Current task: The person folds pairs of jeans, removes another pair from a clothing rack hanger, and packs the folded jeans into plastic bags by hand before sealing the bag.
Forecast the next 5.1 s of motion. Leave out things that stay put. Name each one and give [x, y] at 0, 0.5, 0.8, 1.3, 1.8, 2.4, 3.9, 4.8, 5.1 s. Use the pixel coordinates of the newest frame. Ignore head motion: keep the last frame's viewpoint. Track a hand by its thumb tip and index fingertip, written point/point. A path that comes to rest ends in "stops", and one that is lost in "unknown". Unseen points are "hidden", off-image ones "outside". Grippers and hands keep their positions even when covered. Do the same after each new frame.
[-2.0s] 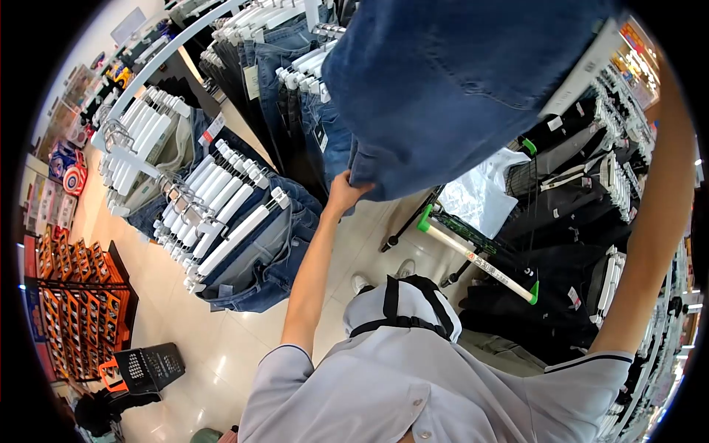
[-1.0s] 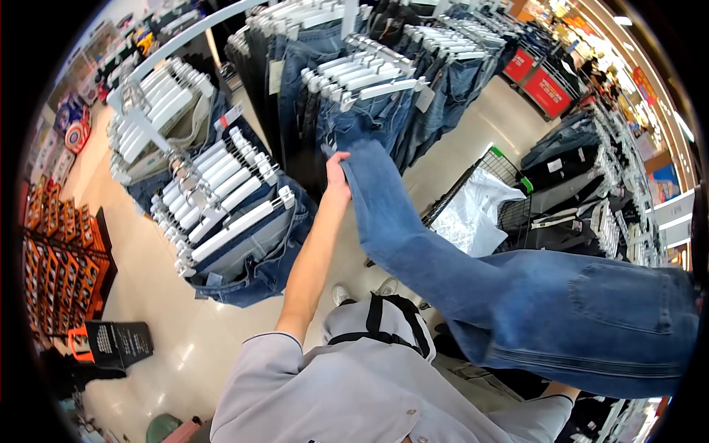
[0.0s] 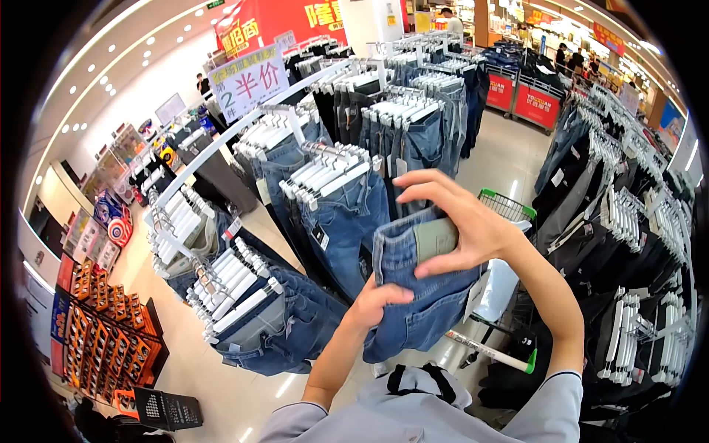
blue jeans with green waist patch: [421, 286] [469, 305] [482, 260] [448, 286] [435, 263] [446, 278] [522, 346] [520, 287] [513, 317]
translucent white zip bag: [495, 282] [495, 282] [495, 282] [495, 282] [495, 282] [495, 282] [492, 242] [454, 180] [442, 242]
left hand: [403, 294]/[421, 250] [453, 291]/[450, 254] [379, 282]/[390, 274] [387, 268]/[421, 253] [375, 217]/[415, 203] [398, 254]/[436, 245] [513, 230]/[510, 231] [411, 155]/[409, 155] [408, 278]/[404, 276]
right hand: [418, 269]/[409, 203] [479, 289]/[475, 254] [482, 228]/[493, 209] [485, 309]/[479, 299] [474, 331]/[467, 320] [442, 253]/[454, 233] [539, 355]/[532, 359] [541, 312]/[541, 306] [520, 327]/[523, 325]

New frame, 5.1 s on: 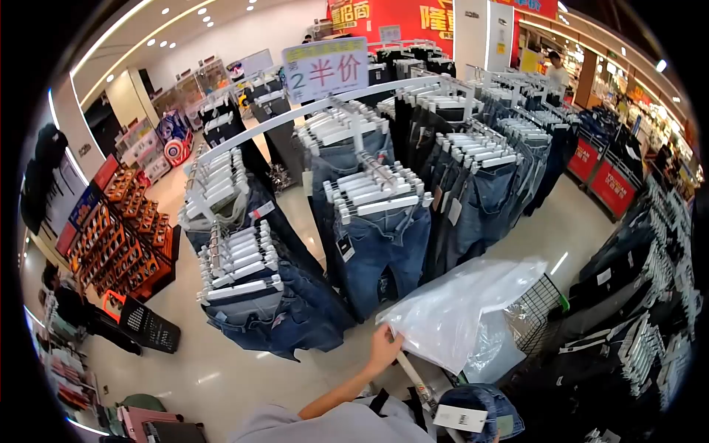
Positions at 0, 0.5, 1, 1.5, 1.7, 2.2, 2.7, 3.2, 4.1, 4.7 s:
blue jeans with green waist patch: [482, 412] [450, 432] [446, 434] [459, 385] [438, 384] [440, 390] [457, 405] [458, 415] [460, 394] [438, 402]
translucent white zip bag: [456, 308] [396, 339] [414, 347] [411, 346] [411, 344] [426, 351] [431, 357] [437, 359] [430, 357] [420, 364]
left hand: [403, 333]/[400, 328] [388, 349]/[369, 333] [415, 377]/[421, 382] [418, 399]/[418, 391] [408, 392]/[410, 390] [388, 387]/[395, 374] [398, 377]/[406, 372] [413, 380]/[420, 375] [436, 370]/[436, 372] [431, 378]/[432, 371]
right hand: [481, 426]/[488, 422] [440, 424]/[447, 423] [445, 429]/[446, 428] [467, 416]/[462, 414] [450, 401]/[448, 402] [449, 409]/[444, 406] [462, 426]/[457, 423] [464, 441]/[459, 436] [466, 429]/[459, 419] [445, 419]/[441, 413]

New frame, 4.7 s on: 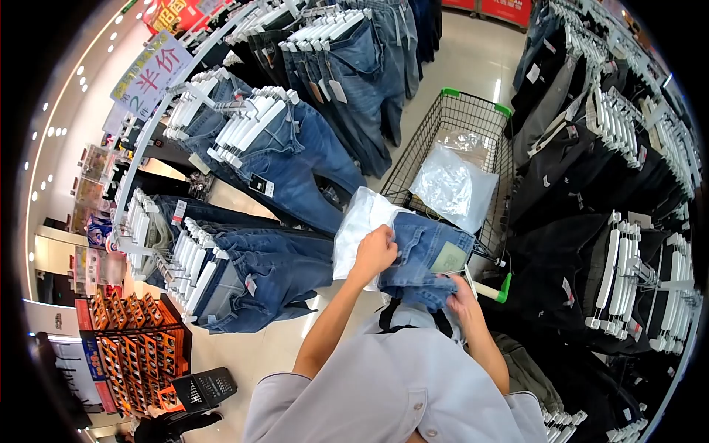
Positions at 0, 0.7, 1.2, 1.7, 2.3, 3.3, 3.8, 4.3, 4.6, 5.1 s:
blue jeans with green waist patch: [427, 260] [418, 256] [433, 241] [428, 226] [393, 230] [408, 222] [389, 223] [394, 228] [382, 237] hidden
translucent white zip bag: [363, 230] [362, 227] [373, 213] [380, 203] [369, 235] [405, 229] [392, 237] [393, 226] [384, 236] [389, 256]
left hand: [392, 239]/[391, 232] [393, 226]/[391, 220] [409, 234]/[403, 221] [394, 235]/[395, 223] [444, 241]/[451, 218] [380, 285]/[382, 268] [342, 248]/[343, 233] [331, 219]/[335, 209] [322, 218]/[325, 210] [356, 250]/[353, 242]
right hand: [444, 273]/[437, 269] [432, 260]/[431, 256] [432, 249]/[425, 238] [435, 237]/[423, 230] [415, 242]/[409, 235] [397, 238]/[403, 222] [409, 288]/[412, 277] [467, 251]/[463, 243] [486, 242]/[486, 235] [490, 240]/[486, 216]

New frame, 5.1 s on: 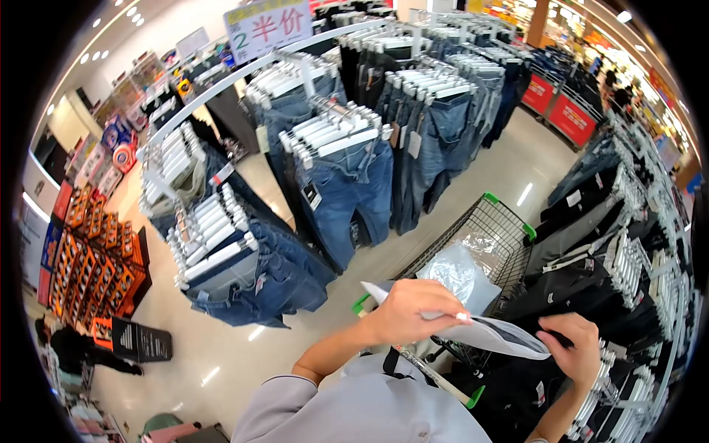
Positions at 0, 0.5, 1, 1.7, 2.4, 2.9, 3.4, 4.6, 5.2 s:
blue jeans with green waist patch: hidden hidden hidden [463, 316] [447, 278] [503, 290] hidden [339, 292] [343, 331]
translucent white zip bag: [476, 330] [462, 305] [464, 307] [456, 322] [466, 291] [504, 305] hidden [333, 304] [349, 327]
pale blue garment in clear packaging: [460, 277] [460, 277] [460, 277] [460, 277] [460, 277] [468, 268] hidden [446, 271] [446, 271]
left hand: [460, 319]/[467, 313] [448, 305]/[451, 299] [436, 307]/[446, 296] [403, 312]/[413, 306] [393, 275]/[393, 271] [462, 258]/[464, 249] unknown
right hand: [540, 338]/[546, 322] [459, 315]/[461, 295] [460, 313]/[461, 300] [520, 339]/[522, 314] [524, 296]/[519, 283] [541, 325]/[541, 317] unknown

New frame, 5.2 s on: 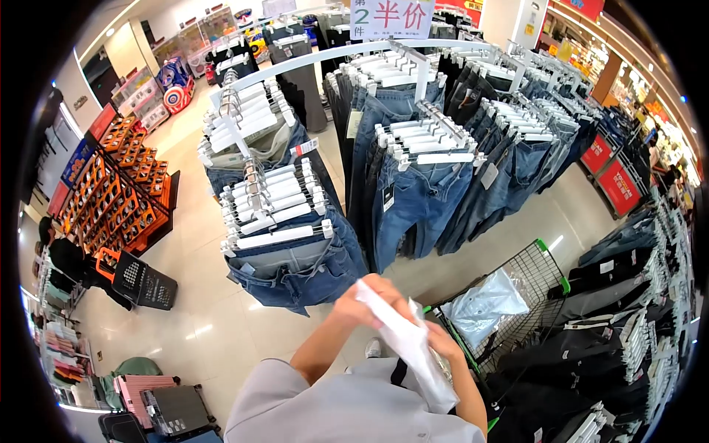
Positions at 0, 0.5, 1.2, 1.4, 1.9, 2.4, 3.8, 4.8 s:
blue jeans with green waist patch: [415, 349] [511, 301] [506, 311] [505, 310] hidden hidden hidden hidden
translucent white zip bag: [410, 343] [511, 304] [503, 315] [504, 317] [493, 311] stops
white clip hanger: [442, 158] [442, 158] [442, 158] [442, 158] [442, 158] [433, 172] [444, 178] [445, 177]
left hand: [372, 325]/[364, 313] [405, 249]/[394, 232] [392, 196]/[381, 188] [397, 174]/[386, 166] [402, 165]/[393, 164] [402, 172]/[395, 169] [399, 185]/[393, 187] [393, 180]/[387, 183]
right hand: [419, 328]/[413, 323] [523, 347]/[519, 344] [495, 350]/[491, 351] [491, 350]/[485, 354] [461, 179]/[462, 173] [405, 157]/[405, 149] [481, 167]/[482, 162] [464, 170]/[465, 165]

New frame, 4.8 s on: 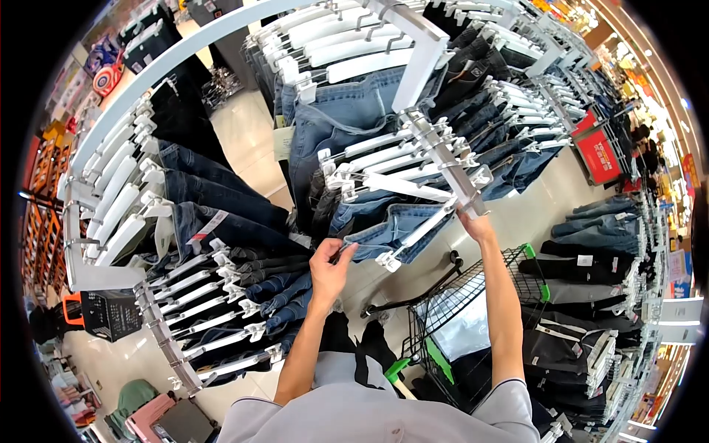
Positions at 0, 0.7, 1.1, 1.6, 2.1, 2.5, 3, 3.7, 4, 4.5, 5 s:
blue drawstring jeans: [401, 229] [402, 264] [392, 291] [391, 357] outside outside outside outside outside outside outside
left hand: [354, 246]/[345, 249] [369, 278]/[359, 276] [379, 313]/[373, 305] [344, 405]/[342, 402] outside outside outside outside outside outside outside
right hand: [457, 201]/[457, 188] [455, 205]/[456, 188] [426, 296]/[429, 259] [462, 328]/[457, 317] outside outside outside outside outside outside outside

